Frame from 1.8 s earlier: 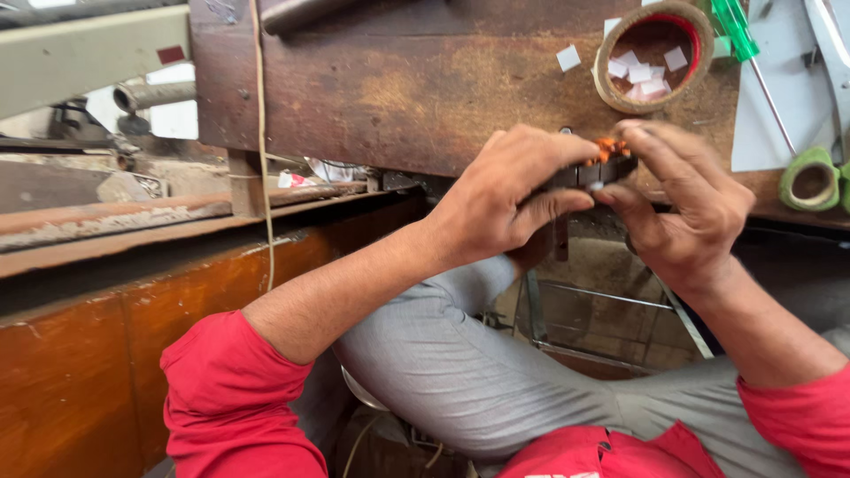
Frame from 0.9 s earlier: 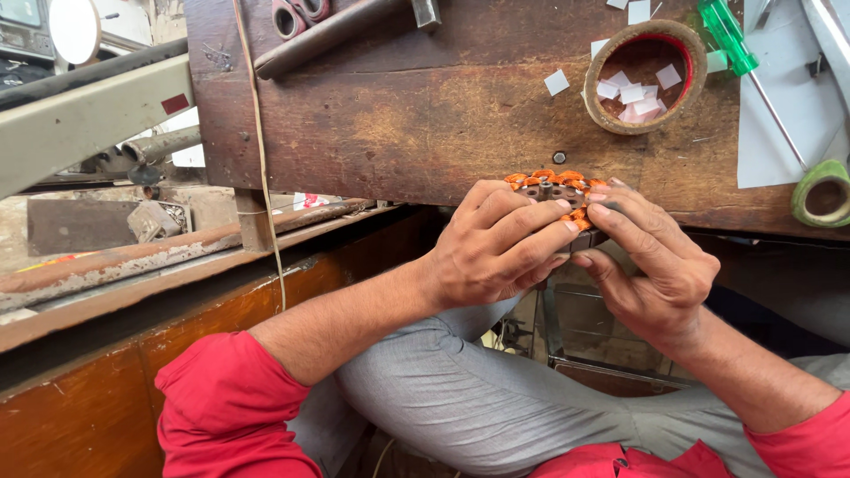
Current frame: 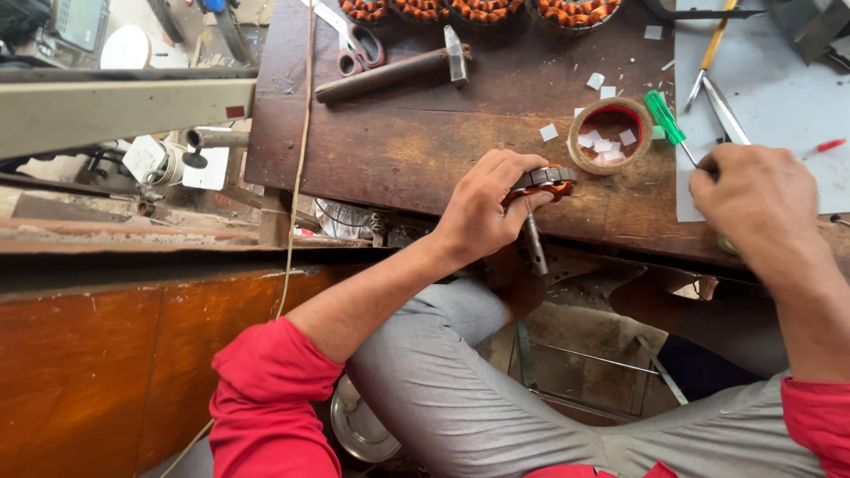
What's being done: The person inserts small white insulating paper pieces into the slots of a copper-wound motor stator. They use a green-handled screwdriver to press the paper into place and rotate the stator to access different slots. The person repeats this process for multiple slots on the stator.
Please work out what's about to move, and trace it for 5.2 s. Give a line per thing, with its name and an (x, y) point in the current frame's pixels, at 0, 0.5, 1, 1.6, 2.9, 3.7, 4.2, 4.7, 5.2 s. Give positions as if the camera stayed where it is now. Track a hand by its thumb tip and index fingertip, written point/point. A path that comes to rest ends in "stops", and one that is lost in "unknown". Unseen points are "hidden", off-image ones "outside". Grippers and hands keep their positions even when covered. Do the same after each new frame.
copper-wound motor stator: (537, 182) (537, 195) (524, 195) (520, 194) (526, 190) (533, 175) (505, 176) (526, 194) (537, 198)
green-handled screwdriver: (681, 143) (689, 170) (635, 185) (666, 172) (692, 99) stops
left hand: (548, 197)/(544, 161) (545, 212)/(552, 178) (542, 209)/(537, 179) (537, 209)/(539, 175) (536, 204)/(538, 172) (552, 185)/(561, 149) (516, 188)/(517, 151) (535, 208)/(537, 176) (549, 215)/(553, 182)
right hand: (691, 168)/(705, 164) (599, 190)/(623, 179) (558, 200)/(578, 191) (580, 190)/(603, 181) (610, 133)/(604, 125) (585, 137)/(574, 117) (591, 108)/(590, 105) (635, 125)/(646, 107) (605, 148)/(598, 130)

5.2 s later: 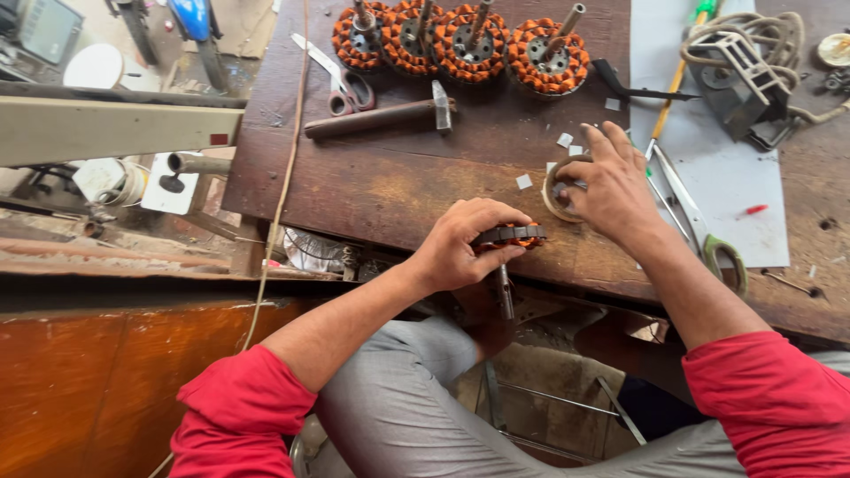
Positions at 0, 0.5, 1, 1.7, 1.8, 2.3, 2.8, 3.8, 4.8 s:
copper-wound motor stator: (507, 238) (505, 241) (509, 242) (510, 235) (508, 235) (504, 234) (515, 235) (523, 231) (531, 232)
small white paper piece: hidden hidden hidden hidden hidden (578, 174) (563, 219) (561, 226) (562, 226)
left hand: (517, 254)/(522, 224) (518, 258)/(523, 228) (519, 257)/(526, 229) (520, 246)/(527, 217) (518, 249)/(524, 220) (509, 248)/(518, 216) (556, 238)/(555, 218) (556, 233)/(554, 229) (558, 232)/(558, 220)
right hand: (564, 200)/(558, 183) (565, 200)/(557, 183) (567, 202)/(555, 186) (561, 198)/(548, 187) (561, 199)/(547, 186) (586, 182)/(583, 171) (577, 234)/(570, 216) (573, 236)/(562, 222) (565, 239)/(564, 211)

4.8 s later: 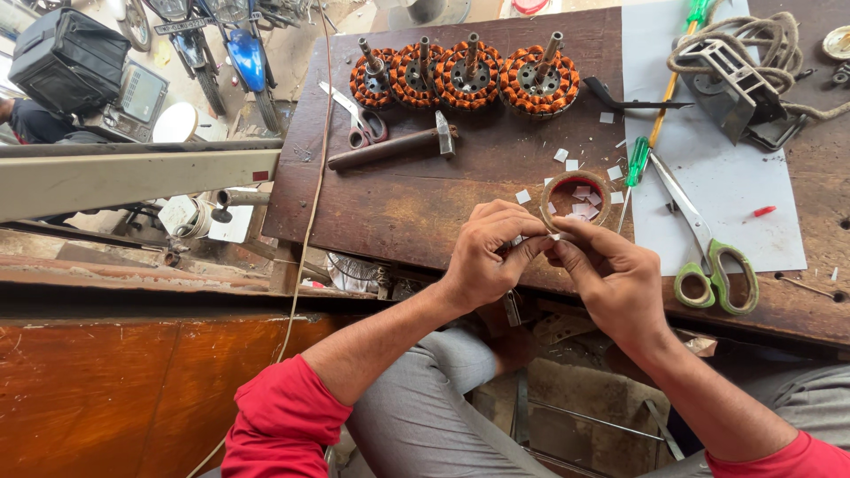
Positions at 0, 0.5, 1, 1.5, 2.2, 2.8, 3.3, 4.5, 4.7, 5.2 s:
copper-wound motor stator: (525, 243) (511, 255) (512, 258) (513, 256) (512, 257) (507, 268) (507, 267) (513, 268) (515, 267) (522, 272)
small white paper piece: (555, 236) (538, 266) (530, 271) (528, 263) (525, 266) hidden hidden hidden hidden hidden
left hand: (550, 242)/(549, 231) (515, 270)/(515, 238) (519, 278)/(520, 243) (517, 271)/(518, 248) (516, 276)/(519, 247) (515, 297)/(505, 261) (517, 296)/(506, 264) (517, 289)/(518, 265) (516, 289)/(519, 265) (538, 305)/(524, 228)
right hand: (560, 249)/(559, 221) (547, 275)/(546, 265) (540, 276)/(536, 272) (538, 273)/(534, 265) (536, 274)/(533, 261) (525, 290)/(535, 259) (522, 291)/(532, 259) (520, 289)/(533, 258) (523, 289)/(536, 260) (619, 232)/(648, 199)

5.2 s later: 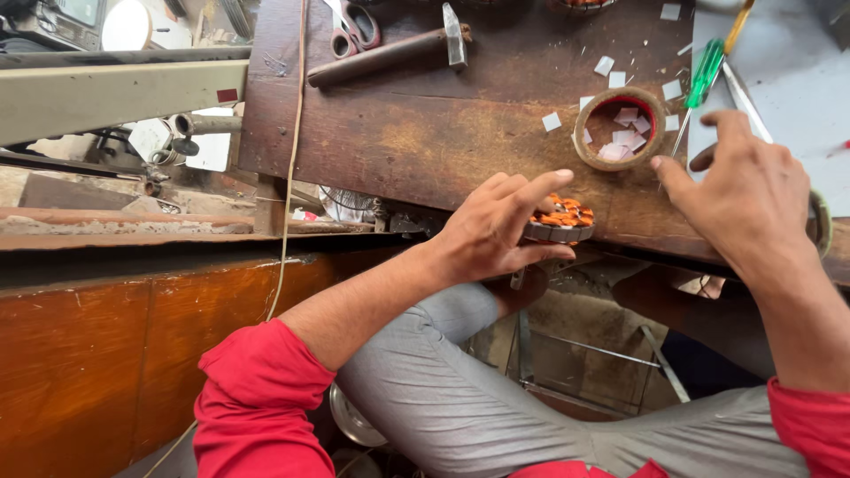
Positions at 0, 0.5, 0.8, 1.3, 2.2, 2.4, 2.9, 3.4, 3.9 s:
green-handled screwdriver: (691, 108) (751, 144) (685, 237) (628, 279) (709, 229) (703, 224) (672, 250) (627, 295) (670, 272)
left hand: (567, 256)/(562, 167) (564, 258)/(566, 175) (562, 260)/(565, 174) (563, 261)/(569, 173) (557, 241)/(566, 186) (556, 237)/(565, 195) (554, 251)/(569, 180) (560, 251)/(567, 170) (558, 240)/(574, 192)
right hand: (670, 166)/(714, 125) (682, 182)/(693, 170) (593, 241)/(626, 224) (573, 244)/(570, 240) (609, 225)/(629, 211) (604, 223)/(627, 211) (590, 240)/(604, 231) (586, 252)/(582, 241) (590, 240)/(598, 237)

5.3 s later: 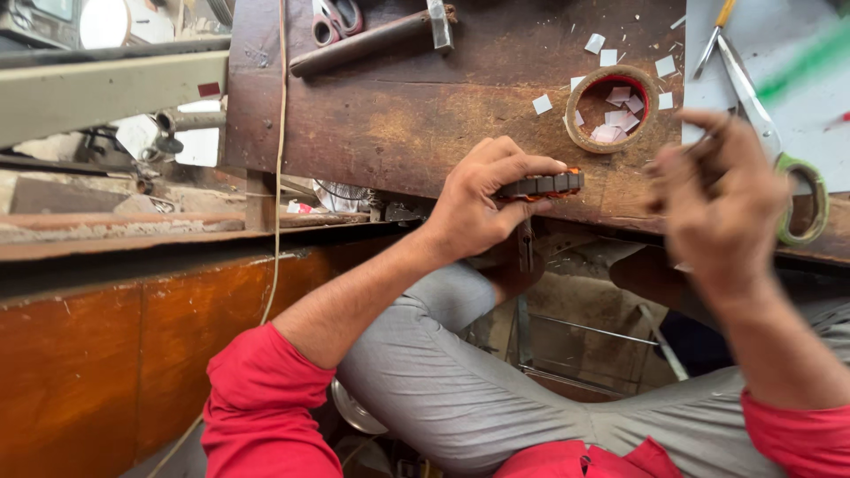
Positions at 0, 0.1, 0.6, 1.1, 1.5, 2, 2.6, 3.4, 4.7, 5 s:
green-handled screwdriver: (752, 102) (720, 70) (633, 71) stops
small white paper piece: hidden hidden hidden hidden hidden (630, 123) (604, 161) (599, 166) (597, 195) (561, 200)
left hand: (542, 207)/(557, 172) (540, 205)/(553, 169) (538, 206)/(548, 168) (538, 205)/(548, 168) (540, 205)/(551, 168) (544, 202)/(554, 155) (595, 176)/(588, 163) (590, 178)/(589, 168) (544, 211)/(550, 155) (535, 203)/(538, 166)
right hand: (672, 151)/(680, 131) (704, 135)/(720, 112) (615, 136)/(615, 116) (610, 103)/(625, 96) (592, 129)/(591, 109) (645, 117)/(645, 107) (627, 156)/(615, 145) (618, 174)/(603, 158) (598, 199)/(608, 187) (569, 207)/(570, 201)

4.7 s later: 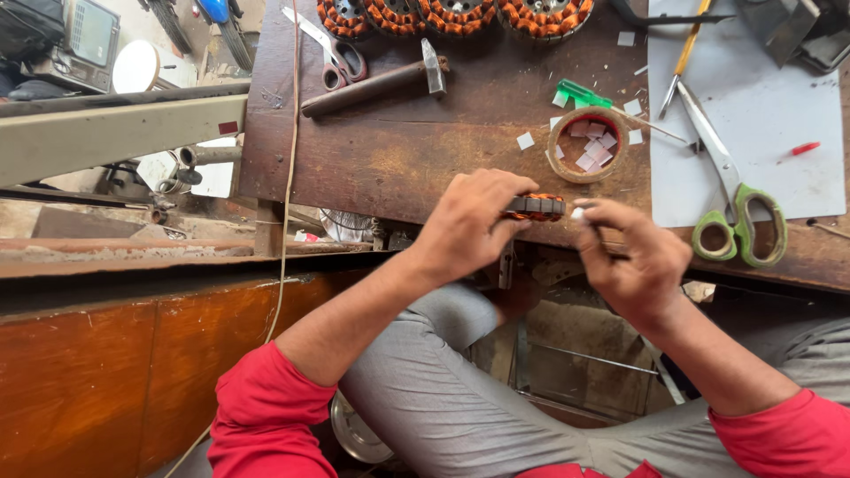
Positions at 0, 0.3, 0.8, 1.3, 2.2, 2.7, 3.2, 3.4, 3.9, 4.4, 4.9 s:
small white paper piece: (578, 212) (547, 217) (538, 213) (529, 208) (528, 208) (528, 211) (528, 227) (514, 231) (528, 224) (543, 217) (536, 217)
left hand: (532, 227)/(535, 177) (524, 221)/(525, 187) (518, 222)/(526, 188) (518, 218)/(525, 191) (520, 221)/(524, 194) (521, 222)/(526, 193) (520, 227)/(519, 181) (506, 221)/(522, 187) (508, 210)/(526, 181) (516, 222)/(529, 187) (520, 227)/(528, 190)
right hand: (579, 216)/(587, 205) (555, 224)/(554, 218) (549, 221)/(548, 213) (546, 223)/(537, 212) (550, 224)/(529, 209) (540, 215)/(537, 199) (527, 226)/(535, 223) (530, 233)/(519, 229) (537, 234)/(524, 211) (549, 219)/(550, 213) (546, 221)/(545, 216)

